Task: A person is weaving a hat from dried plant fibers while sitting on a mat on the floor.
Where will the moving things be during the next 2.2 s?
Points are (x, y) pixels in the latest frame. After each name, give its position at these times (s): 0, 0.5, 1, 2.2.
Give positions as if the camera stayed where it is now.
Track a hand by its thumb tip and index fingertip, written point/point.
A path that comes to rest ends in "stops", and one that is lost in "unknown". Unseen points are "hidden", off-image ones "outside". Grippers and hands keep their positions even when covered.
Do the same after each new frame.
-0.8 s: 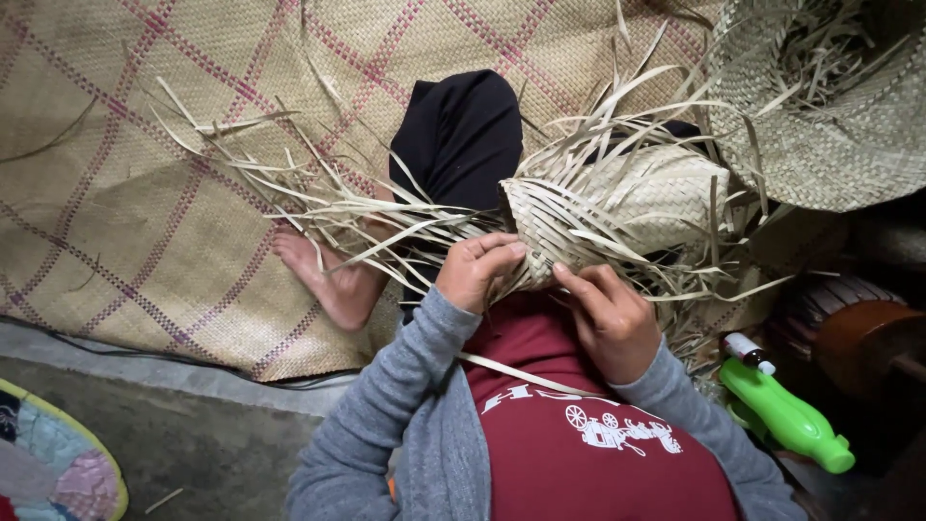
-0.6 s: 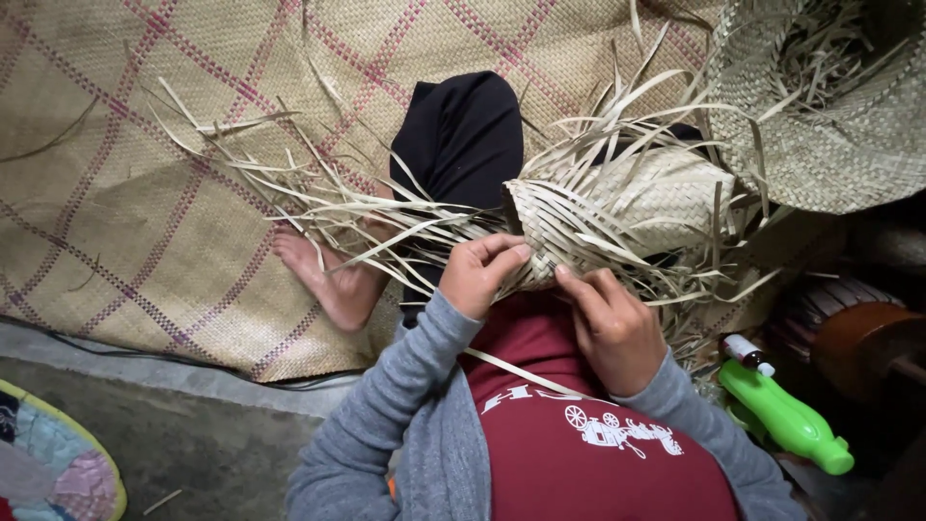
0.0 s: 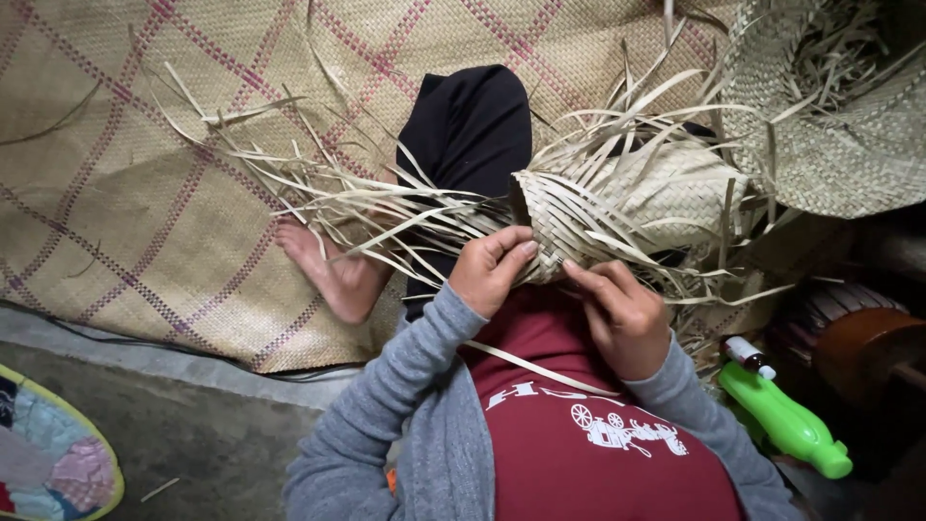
left hand: (532, 248)/(541, 242) (538, 252)/(549, 243) (523, 244)/(535, 228) (522, 256)/(518, 250)
right hand: (584, 285)/(565, 264) (576, 282)/(569, 266) (570, 270)/(574, 263) (562, 266)/(565, 258)

